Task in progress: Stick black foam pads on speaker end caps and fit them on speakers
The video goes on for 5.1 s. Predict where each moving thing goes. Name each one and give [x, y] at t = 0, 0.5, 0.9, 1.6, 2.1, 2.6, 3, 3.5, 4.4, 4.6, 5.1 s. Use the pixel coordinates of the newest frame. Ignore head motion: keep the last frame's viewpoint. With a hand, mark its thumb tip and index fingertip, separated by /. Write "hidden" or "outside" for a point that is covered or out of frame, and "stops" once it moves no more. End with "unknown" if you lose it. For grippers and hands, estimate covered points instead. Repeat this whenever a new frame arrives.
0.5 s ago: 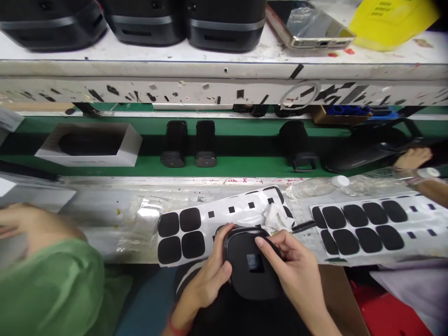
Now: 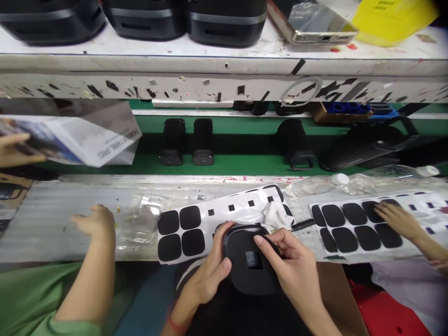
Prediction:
right hand: [256, 238]/[266, 251] [256, 239]/[262, 247] [255, 240]/[262, 249] [258, 238]/[265, 250] [267, 232]/[276, 247] [260, 237]/[268, 248] [258, 238]/[265, 247] [259, 240]/[267, 249] [264, 235]/[273, 250] [261, 236]/[270, 249] [260, 238]/[267, 248]

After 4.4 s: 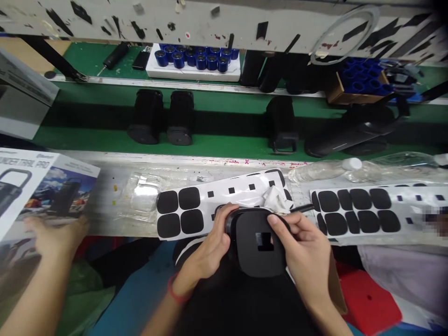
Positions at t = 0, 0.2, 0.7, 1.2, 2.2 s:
black foam pad with square cutout: [262, 243] [258, 242] [256, 241] [256, 241] [254, 237]
left hand: [227, 233]/[238, 206] [227, 233]/[238, 206] [227, 233]/[238, 205] [234, 237]/[238, 206] [240, 235]/[236, 203]
right hand: [269, 217]/[276, 231] [265, 218]/[273, 231] [263, 219]/[270, 230] [262, 219]/[269, 228] [273, 243]/[281, 209]

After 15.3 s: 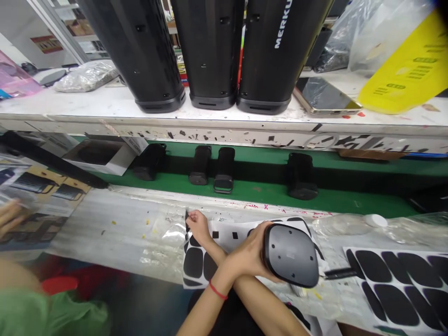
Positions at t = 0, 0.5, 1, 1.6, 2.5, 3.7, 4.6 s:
black speaker with handle: [290, 254] [286, 247] [283, 275] [277, 289] [288, 298] [284, 291] [278, 276]
black foam pad with square cutout: [188, 224] [210, 261] [346, 325] [285, 294] [293, 310] [289, 299] [279, 278]
left hand: [288, 294]/[276, 222] [282, 281]/[275, 218] [287, 313]/[264, 239] [281, 324]/[259, 252] [255, 278]/[269, 258] [264, 282]/[267, 256] [280, 307]/[257, 242]
right hand: [188, 214]/[190, 221] [216, 241]/[219, 234] [342, 293]/[352, 299] [287, 270]/[299, 275] [295, 282]/[309, 293] [292, 278]/[307, 285] [289, 290]/[291, 258]

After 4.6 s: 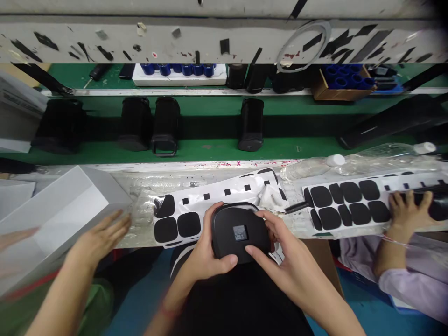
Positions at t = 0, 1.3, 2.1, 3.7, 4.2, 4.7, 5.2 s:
black speaker with handle: [239, 232] [235, 242] [239, 237] [259, 212] [281, 224] [301, 238] [320, 238]
black foam pad with square cutout: [240, 234] [236, 244] [239, 238] hidden hidden hidden hidden
left hand: [239, 259]/[220, 203] [229, 216]/[229, 211] [225, 210]/[232, 208] [227, 235]/[216, 186] unknown
right hand: [249, 242]/[252, 214] [253, 239]/[245, 212] [262, 214]/[244, 208] [385, 234]/[403, 164] [330, 284]/[312, 228] [359, 278]/[316, 249] outside/[407, 212]

